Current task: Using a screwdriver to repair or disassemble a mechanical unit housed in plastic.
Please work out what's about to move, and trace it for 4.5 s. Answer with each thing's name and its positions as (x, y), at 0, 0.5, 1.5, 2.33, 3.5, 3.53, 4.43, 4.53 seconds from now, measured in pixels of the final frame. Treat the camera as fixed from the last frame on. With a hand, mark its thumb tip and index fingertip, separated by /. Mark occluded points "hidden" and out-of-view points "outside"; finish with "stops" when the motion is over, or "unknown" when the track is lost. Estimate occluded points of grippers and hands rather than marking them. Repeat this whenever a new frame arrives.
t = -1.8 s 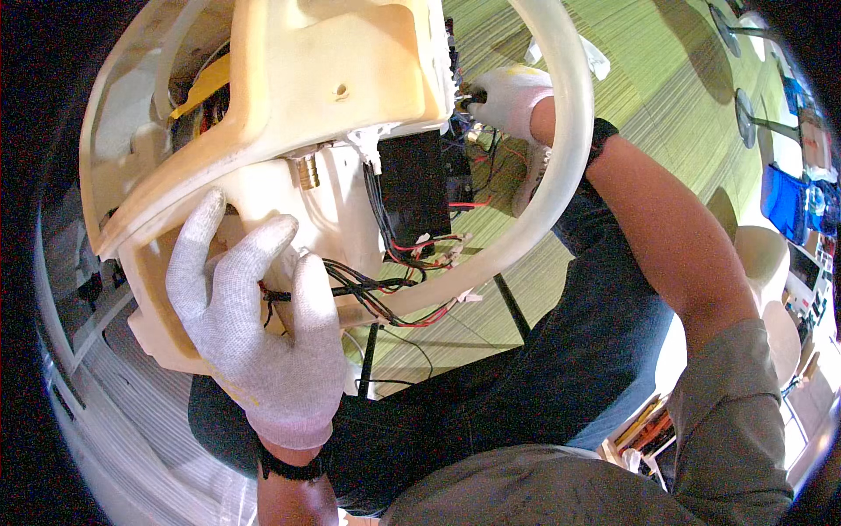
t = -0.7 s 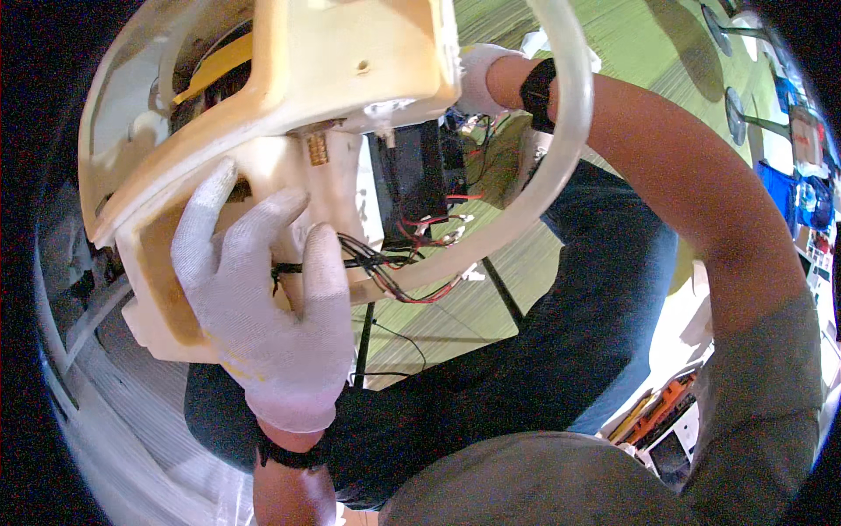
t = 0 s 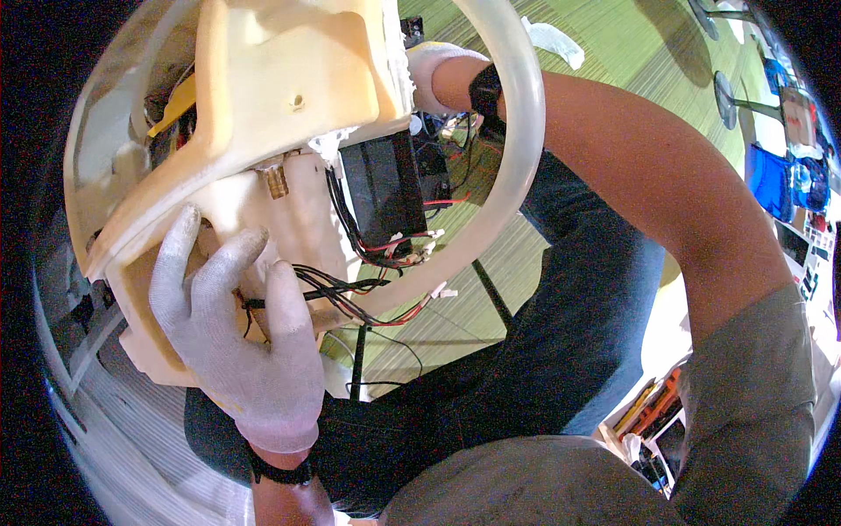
left hand: (263, 275)/(249, 237) (256, 272)/(245, 248) (255, 274)/(240, 243) (237, 288)/(230, 251) (222, 270)/(199, 243) (223, 271)/(200, 243) (225, 283)/(199, 237) (236, 288)/(213, 229)
right hand: (410, 95)/(410, 89) (419, 103)/(413, 95) (451, 106)/(458, 97) (438, 108)/(442, 95) (443, 108)/(448, 97) (443, 109)/(448, 98) (434, 122)/(431, 116) (443, 119)/(445, 112)

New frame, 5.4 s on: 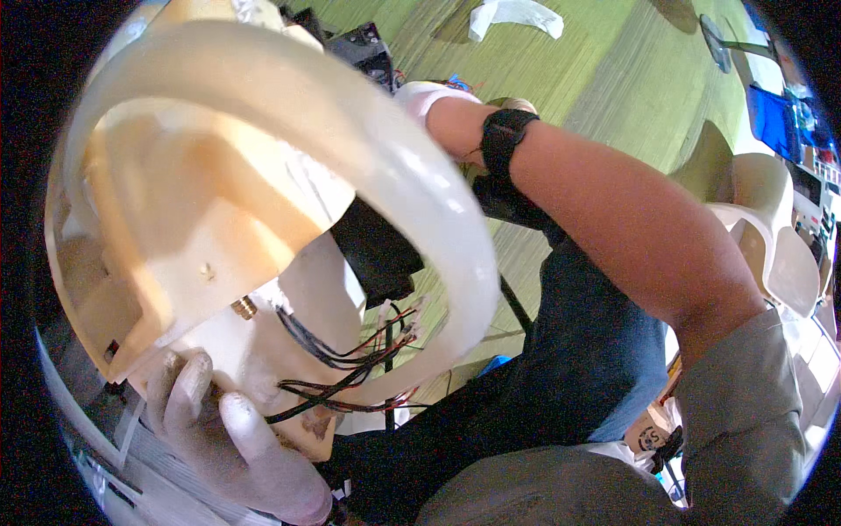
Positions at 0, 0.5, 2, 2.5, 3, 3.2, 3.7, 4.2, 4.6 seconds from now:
yellow and black screwdriver: hidden hidden hidden hidden (412, 133) (414, 149) (392, 158) hidden hidden
left hand: (222, 408)/(189, 365) (236, 396)/(204, 360) (232, 388)/(198, 353) (216, 382)/(189, 348) (210, 389)/(184, 357) (213, 399)/(186, 367) (207, 415)/(182, 376) (211, 415)/(182, 376) (214, 410)/(183, 367)
right hand: (402, 142)/(397, 139) (411, 140)/(409, 131) (434, 116)/(414, 109) (423, 112)/(405, 109) (423, 151)/(427, 154) (410, 156)/(410, 156) (400, 166)/(403, 161) (396, 168)/(402, 169) (397, 180)/(398, 175)

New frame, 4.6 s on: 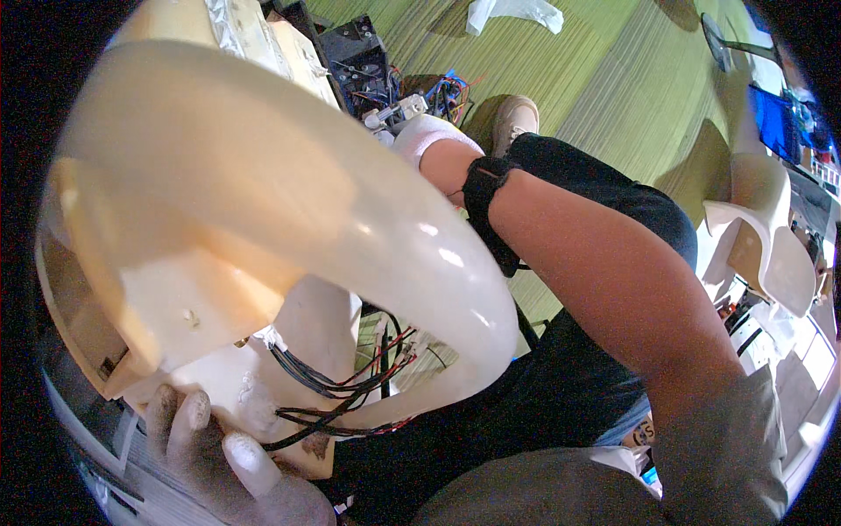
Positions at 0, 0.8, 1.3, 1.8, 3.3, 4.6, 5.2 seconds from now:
yellow and black screwdriver: hidden (406, 131) (404, 111) (413, 124) (403, 145) (410, 144) (404, 139)
left hand: (230, 445)/(188, 392) (224, 434)/(183, 389) (230, 422)/(191, 381) (224, 425)/(194, 388) (221, 445)/(178, 401) (231, 432)/(190, 389) (235, 431)/(190, 386)
right hand: (409, 173)/(409, 168) (439, 148)/(422, 132) (446, 116)/(435, 115) (454, 131)/(432, 124) (410, 172)/(414, 169) (422, 176)/(423, 173) (411, 175)/(412, 167)

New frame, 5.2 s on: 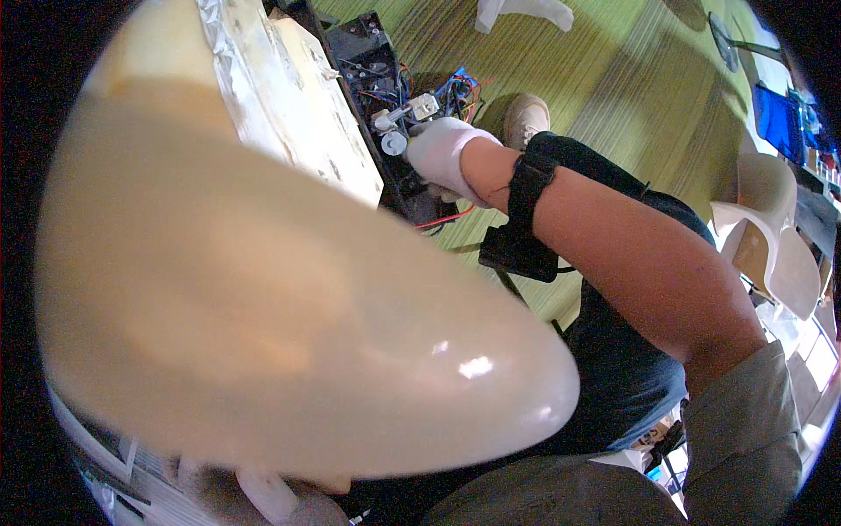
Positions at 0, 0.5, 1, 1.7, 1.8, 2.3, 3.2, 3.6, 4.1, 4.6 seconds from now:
yellow and black screwdriver: (411, 142) (415, 143) (415, 144) (416, 145) (418, 145) (453, 147) (648, 192) (562, 62) hidden hidden
left hand: (251, 463)/(199, 418) (247, 462)/(203, 419) (255, 466)/(197, 414) (258, 458)/(210, 410) (260, 459)/(211, 411) (258, 404)/(223, 384) (399, 483)/(333, 487) (638, 384)/(662, 329) (766, 414)/(749, 363) (734, 442)/(761, 407)
right hand: (419, 181)/(419, 171) (407, 162)/(409, 162) (413, 167)/(411, 157) (414, 156)/(410, 147) (417, 150)/(412, 143) (442, 154)/(443, 141) (644, 200)/(619, 224) (550, 88)/(543, 99) unknown

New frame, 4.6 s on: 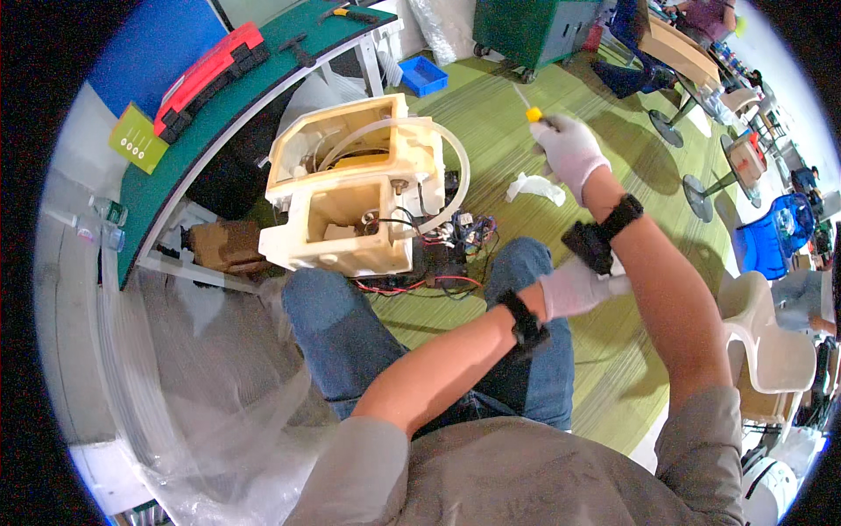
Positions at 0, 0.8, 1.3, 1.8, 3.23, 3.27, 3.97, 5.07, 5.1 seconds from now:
yellow and black screwdriver: (535, 116) (481, 249) (475, 250) (470, 255) (450, 259) (451, 259) (461, 257) (454, 250) (450, 249)
left hand: (627, 282)/(631, 256) (490, 301)/(495, 305) (445, 272)/(434, 269) (437, 288)/(429, 281) (436, 304)/(426, 293) (436, 304)/(426, 291) (436, 302)/(431, 297) (429, 283)/(422, 278) (427, 280)/(420, 274)
right hand: (530, 131)/(530, 133) (476, 255)/(476, 254) (472, 257)/(472, 255) (467, 262)/(467, 260) (449, 267)/(452, 267) (450, 266)/(453, 266) (458, 270)/(460, 270) (455, 255)/(454, 255) (452, 255)/(451, 255)

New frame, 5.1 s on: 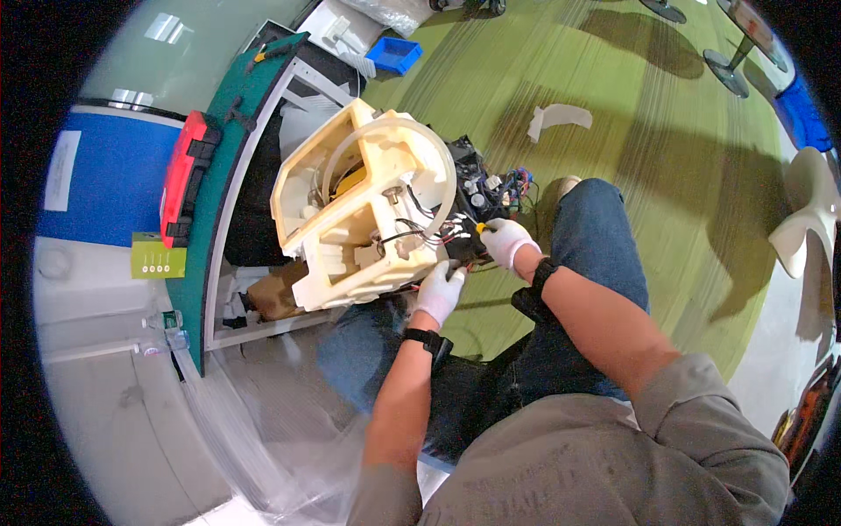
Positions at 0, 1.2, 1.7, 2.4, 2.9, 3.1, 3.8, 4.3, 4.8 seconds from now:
yellow and black screwdriver: (481, 227) (492, 241) stops
left hand: (466, 269)/(459, 263) (450, 262)/(450, 262) (406, 250)/(406, 243) (411, 241)/(380, 230) (415, 244)/(390, 235) stops
right hand: (484, 234)/(485, 232) (493, 251)/(495, 256) (493, 251)/(498, 252) (492, 247)/(498, 252) (494, 251)/(504, 253) (494, 248)/(501, 250) (494, 251)/(500, 254) (497, 250)/(500, 247) (497, 245)/(498, 242)

